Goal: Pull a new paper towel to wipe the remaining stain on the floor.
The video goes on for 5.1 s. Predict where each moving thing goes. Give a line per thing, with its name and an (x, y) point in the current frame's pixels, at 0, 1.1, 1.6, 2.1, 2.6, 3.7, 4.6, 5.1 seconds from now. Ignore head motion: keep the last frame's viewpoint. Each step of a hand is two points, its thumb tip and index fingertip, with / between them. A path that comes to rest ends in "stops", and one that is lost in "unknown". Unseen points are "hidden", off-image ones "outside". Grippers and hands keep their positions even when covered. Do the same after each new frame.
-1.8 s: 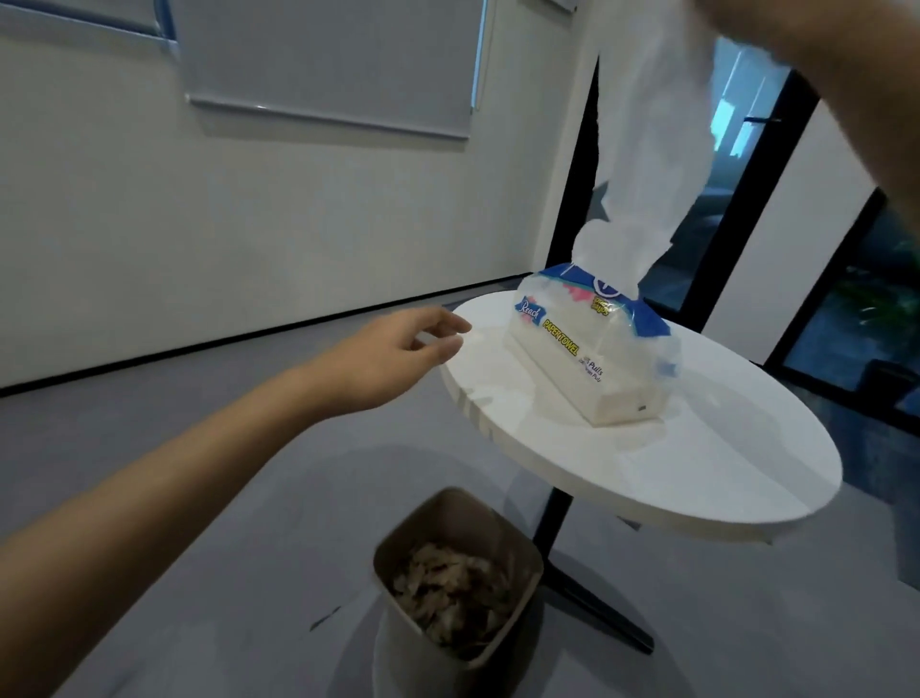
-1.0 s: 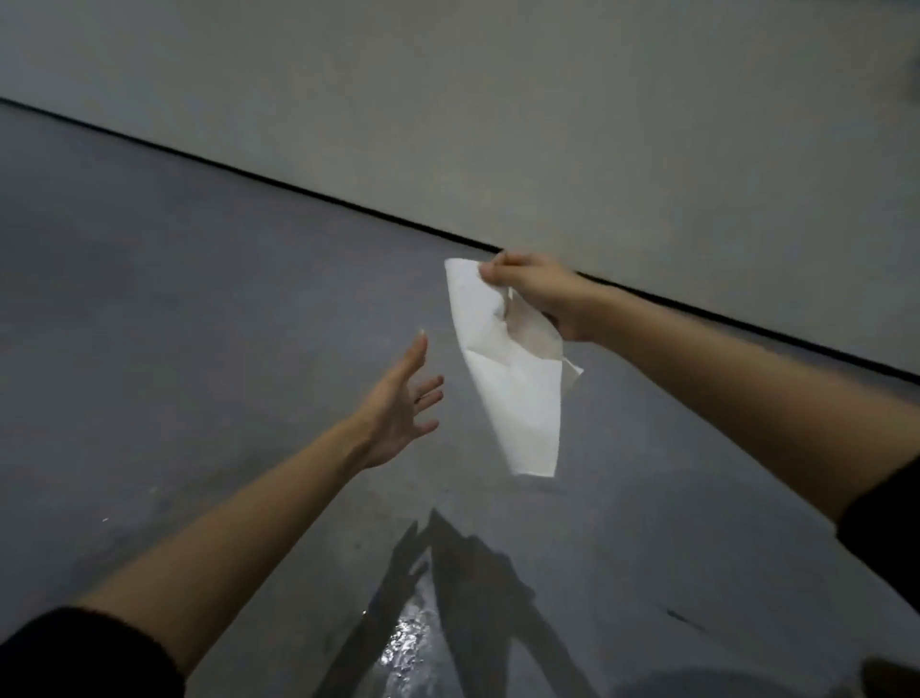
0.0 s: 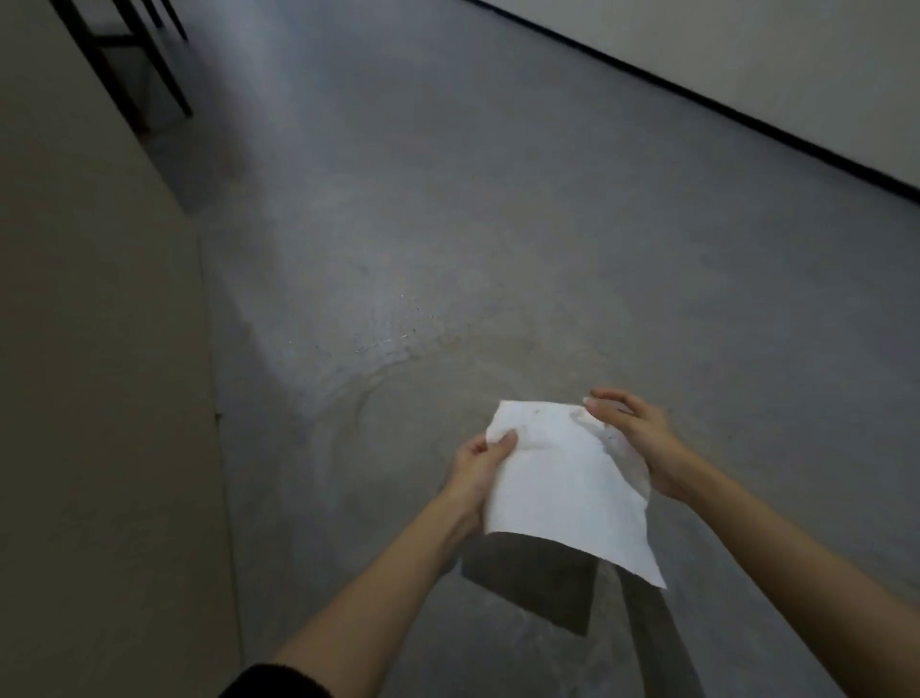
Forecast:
white paper towel: (568, 482) (403, 419) (400, 423) (402, 427) (399, 420) (399, 419) (412, 442) (435, 485)
left hand: (517, 435)/(521, 441) (401, 408)/(388, 369) (391, 410)/(378, 377) (385, 398)/(377, 382) (401, 412)/(382, 379) (397, 414)/(383, 380) (412, 451)/(399, 413) (434, 499)/(417, 454)
right hand: (576, 402)/(586, 396) (418, 403)/(419, 365) (407, 409)/(413, 371) (418, 369)/(418, 368) (410, 418)/(411, 379) (410, 413)/(410, 377) (426, 451)/(424, 409) (448, 499)/(445, 451)

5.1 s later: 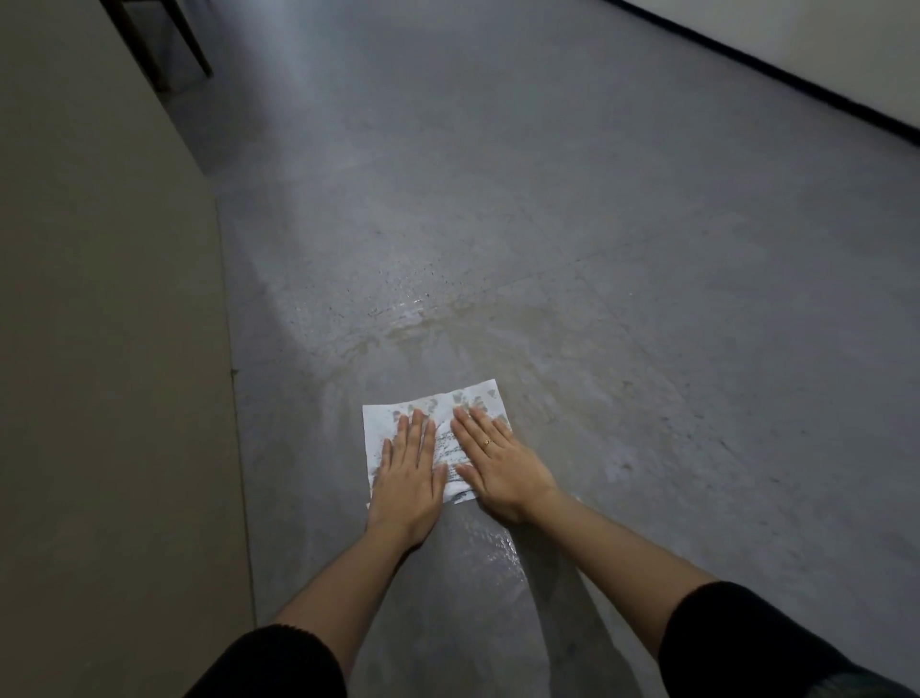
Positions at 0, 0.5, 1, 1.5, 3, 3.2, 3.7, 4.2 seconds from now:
white paper towel: (443, 446) (467, 500) (498, 561) (550, 613) (564, 520) (551, 474) (516, 380) (554, 400)
left hand: (441, 460)/(427, 416) (469, 517)/(450, 470) (497, 582)/(479, 525) (551, 641)/(533, 574) (566, 521)/(549, 478) (556, 474)/(538, 434) (520, 384)/(510, 347) (566, 406)/(557, 366)
right hand: (455, 460)/(454, 414) (483, 518)/(481, 465) (521, 583)/(520, 526) (579, 650)/(579, 580) (574, 527)/(586, 474) (561, 479)/(569, 430) (527, 387)/(529, 350) (573, 410)/(573, 373)

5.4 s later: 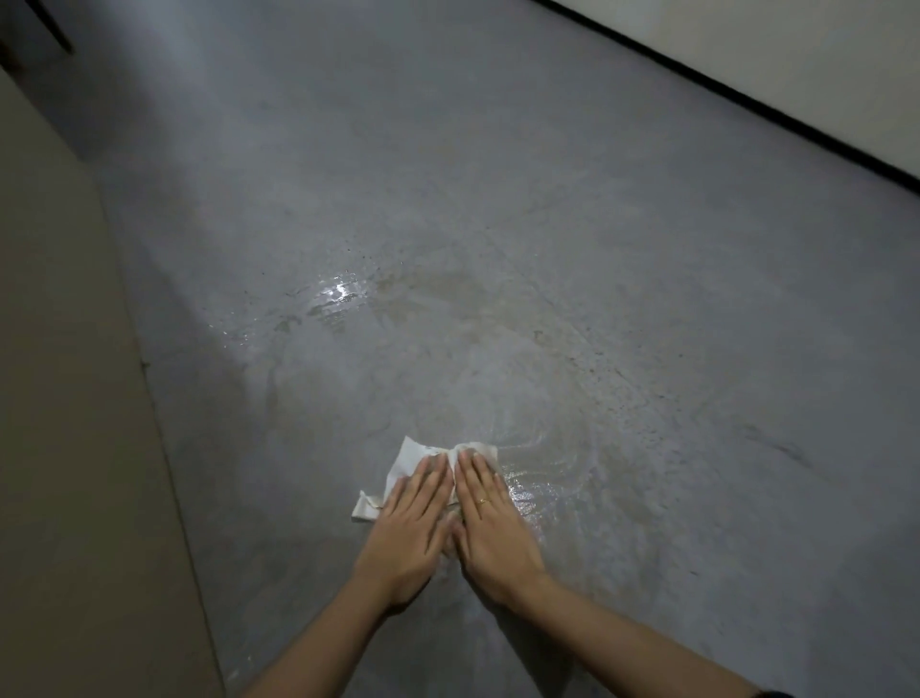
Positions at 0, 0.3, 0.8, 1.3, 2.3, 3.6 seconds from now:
white paper towel: (436, 486) (400, 538) (482, 559) (480, 574) (530, 537) hidden
left hand: (451, 514)/(451, 462) (426, 573)/(415, 522) (547, 594)/(526, 526) (357, 518)/(375, 499) (405, 511)/(428, 500) (759, 494)/(790, 516)
right hand: (454, 511)/(459, 460) (429, 577)/(428, 517) (530, 597)/(528, 541) (418, 618)/(471, 532) (493, 568)/(505, 515) unknown

